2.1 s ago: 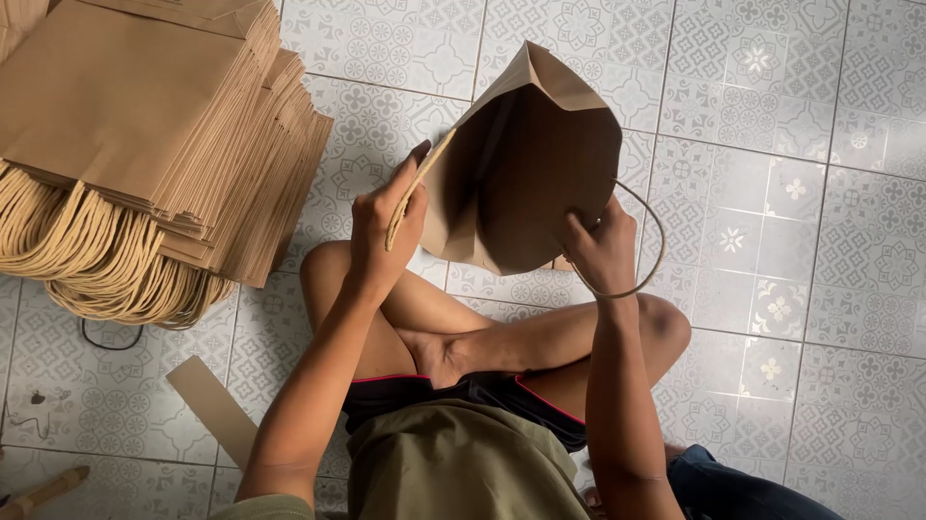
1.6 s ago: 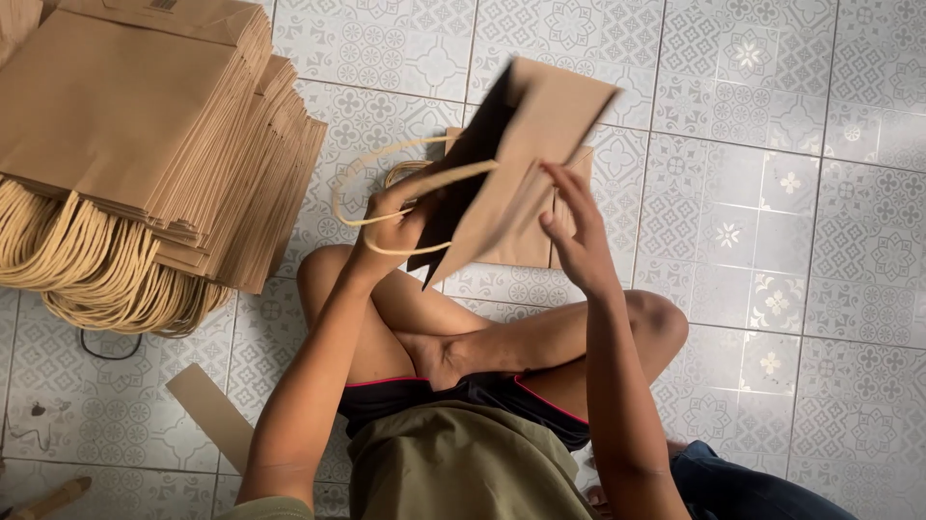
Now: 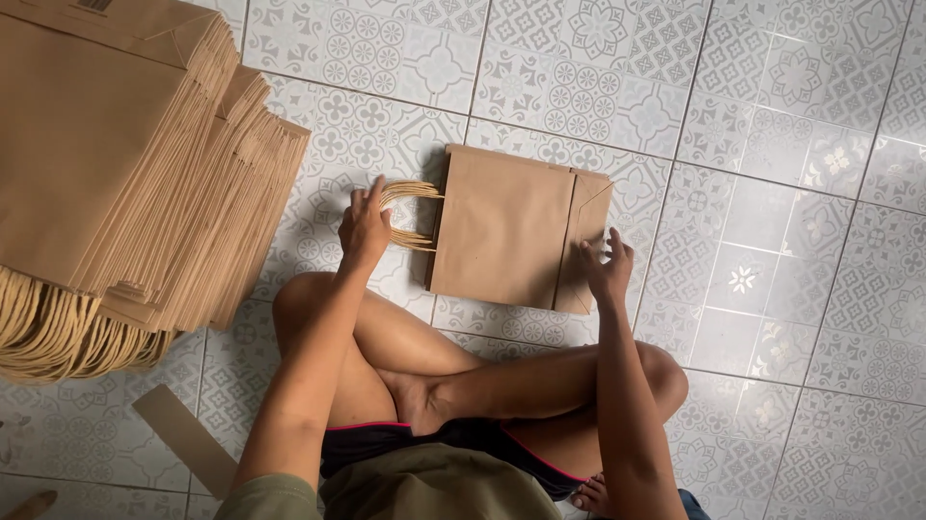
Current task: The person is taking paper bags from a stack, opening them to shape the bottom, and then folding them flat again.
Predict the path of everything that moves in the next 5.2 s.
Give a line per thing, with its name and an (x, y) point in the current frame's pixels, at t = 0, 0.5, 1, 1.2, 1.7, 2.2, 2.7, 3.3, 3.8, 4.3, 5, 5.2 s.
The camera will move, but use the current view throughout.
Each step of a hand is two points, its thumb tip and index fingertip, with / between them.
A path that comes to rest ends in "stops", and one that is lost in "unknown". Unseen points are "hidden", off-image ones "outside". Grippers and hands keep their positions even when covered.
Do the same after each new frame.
brown paper bag with twisted handles: (518, 228) (517, 229) (514, 227) (512, 229) (504, 241) stops
brown paper bag with twisted handles: (72, 137) (72, 137) (72, 137) (72, 137) (72, 137) (72, 137) (72, 137) (72, 137) (72, 137) (135, 123) (327, 179) (404, 218)
left hand: (386, 212)/(381, 181) (385, 203)/(389, 185) (381, 201)/(384, 185) (379, 205)/(381, 187) (565, 234)/(581, 212) (556, 227)/(577, 204) (381, 286)/(397, 274) outside outside outside outside outside
right hand: (582, 243)/(613, 230) (574, 243)/(605, 229) (577, 245)/(604, 227) (576, 245)/(603, 228) (538, 269)/(557, 237) (532, 329)/(551, 291) (535, 278)/(536, 272) outside (200, 16)/(202, 3) (241, 55)/(234, 7) (513, 296)/(526, 235) (569, 396)/(588, 333)

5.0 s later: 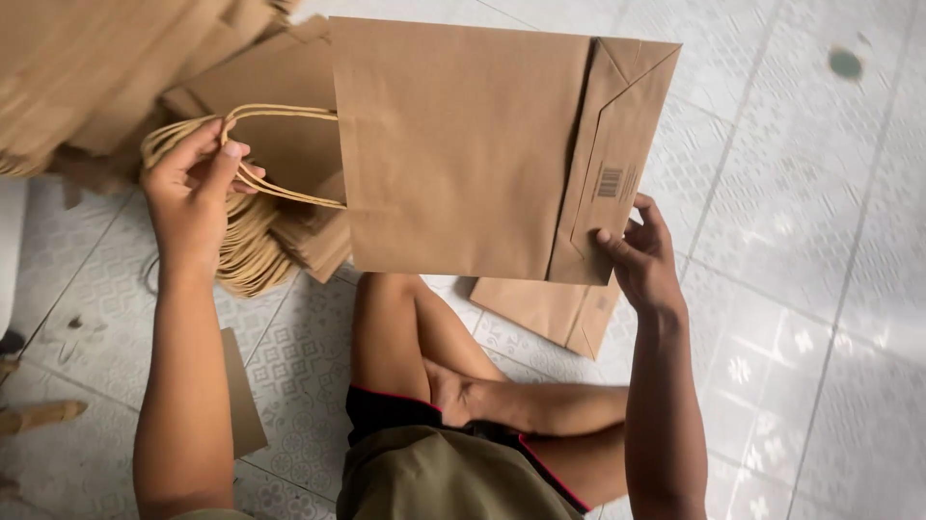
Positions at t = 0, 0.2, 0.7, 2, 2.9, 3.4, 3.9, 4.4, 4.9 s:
brown paper bag with twisted handles: (485, 156) (520, 194) (499, 225) (474, 275) (507, 260) (518, 265) (527, 244) (552, 258) (534, 314)
left hand: (236, 145)/(233, 123) (301, 138)/(302, 118) (311, 140)/(316, 123) (312, 152)/(317, 136) (360, 151)/(364, 139) (384, 148)/(379, 130) (390, 139)/(381, 124) (441, 173)/(442, 150) (617, 210)/(610, 200)
right hand: (603, 233)/(615, 201) (629, 309)/(646, 272) (592, 346)/(616, 325) (638, 305)/(609, 294) (618, 313)/(611, 299) (649, 301)/(641, 293) (647, 311)/(641, 292) (619, 285)/(651, 271) (526, 343)/(547, 315)

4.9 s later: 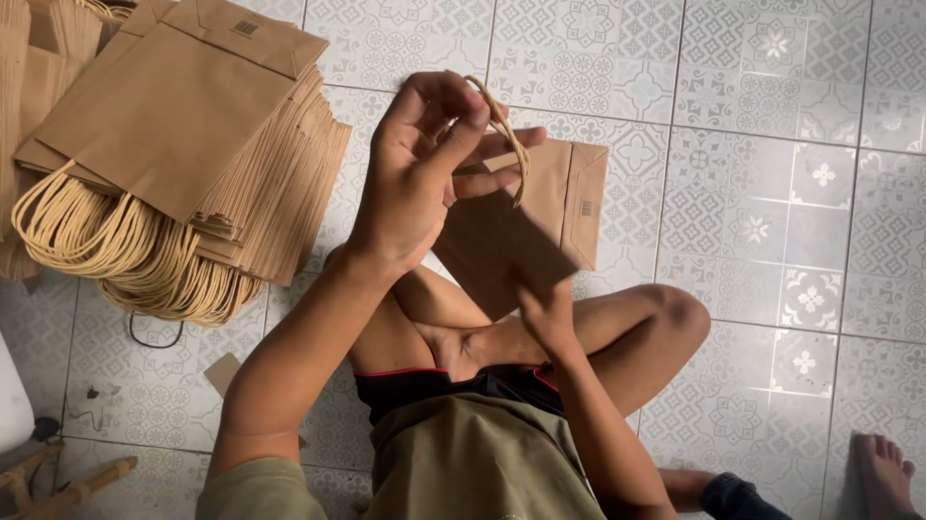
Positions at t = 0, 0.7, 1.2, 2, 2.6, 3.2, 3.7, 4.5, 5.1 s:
brown paper bag with twisted handles: (499, 246) (523, 178) (475, 210) (504, 210) (523, 190) (515, 188) (511, 181) (542, 178) (504, 190)
left hand: (483, 115)/(475, 104) (409, 181)/(402, 159) (416, 185)/(453, 164) (489, 222)/(496, 203) (461, 213)/(473, 186) (421, 189)/(432, 167) (401, 170)/(415, 148) (453, 169)/(476, 128) (458, 194)/(464, 177)
right hand: (500, 279)/(515, 242) (562, 231)/(569, 213) (488, 282)/(475, 262) (506, 231)/(516, 215) (553, 213)/(564, 202) (570, 215)/(582, 219) (594, 211)/(589, 216) (615, 190)/(609, 185) (621, 180)/(648, 166)

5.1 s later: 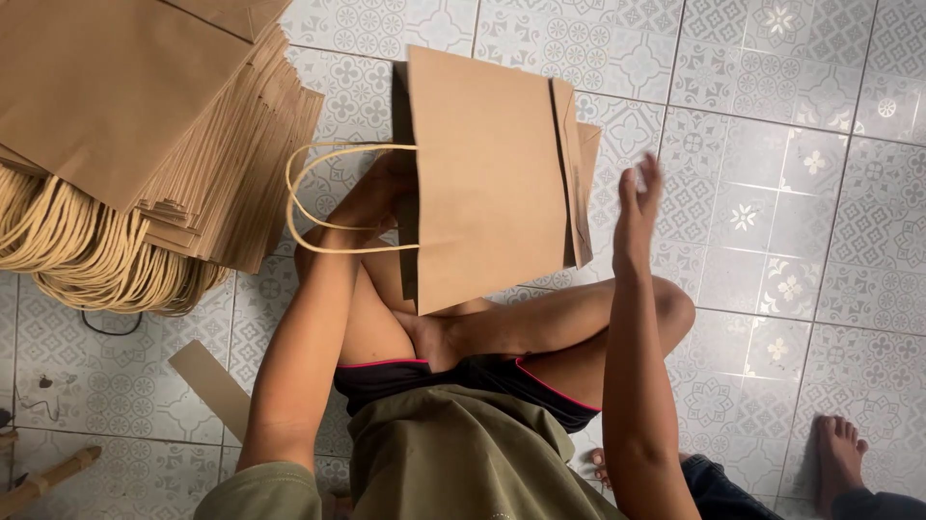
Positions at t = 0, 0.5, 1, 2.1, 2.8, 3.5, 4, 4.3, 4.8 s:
brown paper bag with twisted handles: (489, 176) (511, 170) (529, 162) (512, 178) (511, 175) (511, 192) stops
brown paper bag with twisted handles: (113, 84) (113, 84) (113, 84) (113, 84) (113, 84) (113, 84) (113, 84) (113, 84) (129, 74)
left hand: (440, 181)/(446, 162) (371, 135)/(407, 144) (361, 122)/(376, 129) (383, 152)/(398, 136) (397, 151)/(399, 126) (465, 205)/(469, 168) (262, 244)/(264, 231) outside outside
right hand: (615, 170)/(643, 154) (593, 187)/(594, 177) (608, 177)/(609, 174) (564, 201)/(596, 189) (562, 198)/(599, 182) (536, 229)/(554, 186) (517, 169)/(530, 151) outside/(385, 2) outside

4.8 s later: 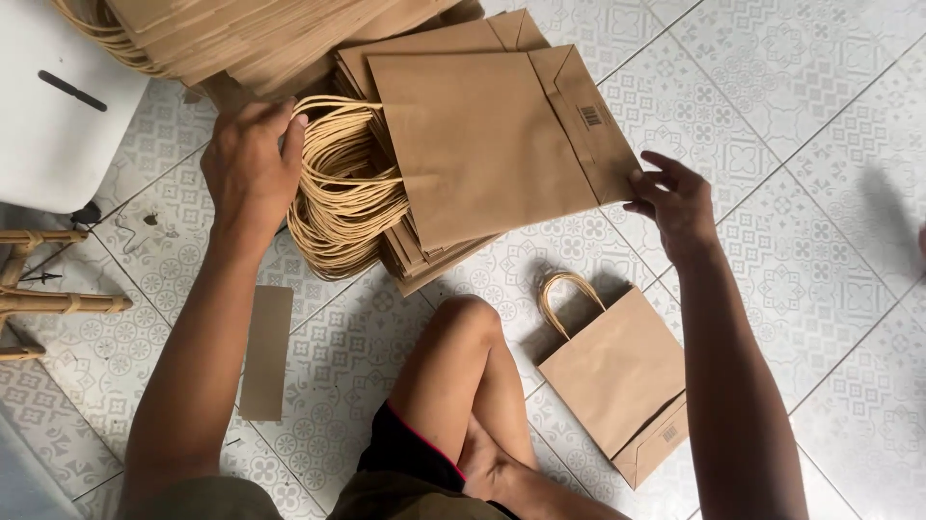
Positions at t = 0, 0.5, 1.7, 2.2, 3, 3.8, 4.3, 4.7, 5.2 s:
brown paper bag with twisted handles: (495, 144) (694, 314) outside outside (768, 500) (737, 513) (759, 482) (749, 488) (730, 496)
left hand: (298, 118)/(292, 105) (422, 201)/(434, 184) (590, 374)/(594, 354) (638, 309)/(639, 297) (635, 287)/(639, 274) (629, 296)/(634, 290) (608, 294)/(618, 267) (612, 312)/(600, 312) (602, 308)/(589, 310)
right hand: (633, 174)/(641, 156) (777, 427)/(784, 374) outside outside outside outside outside outside outside

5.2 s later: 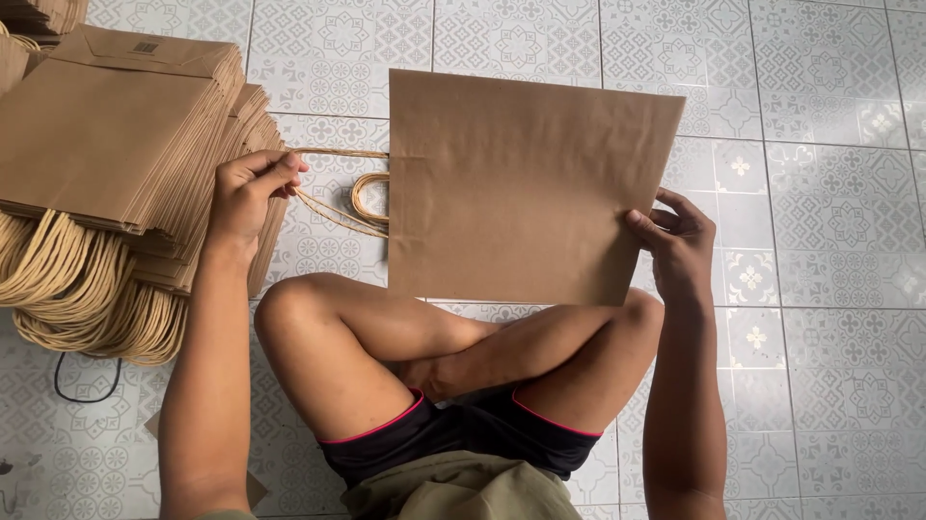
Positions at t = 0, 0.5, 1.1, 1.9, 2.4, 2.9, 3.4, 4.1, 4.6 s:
brown paper bag with twisted handles: (524, 188) (516, 178) (495, 142) (488, 179) (492, 192) (485, 193) (481, 192) (448, 159) (472, 176)
left hand: (297, 153)/(301, 166) (282, 147)/(282, 141) (251, 156)/(296, 126) (361, 202)/(354, 168) (369, 207)/(363, 173) (362, 209)/(356, 177) (359, 212)/(351, 180) (333, 196)/(318, 164) (348, 215)/(336, 182)
right hand: (631, 214)/(646, 189) (641, 204)/(646, 201) (614, 211)/(629, 202) (576, 214)/(604, 197) (628, 190)/(616, 198) (616, 192)/(605, 200) (604, 201)/(599, 201) (521, 257)/(539, 220) (543, 234)/(579, 185)

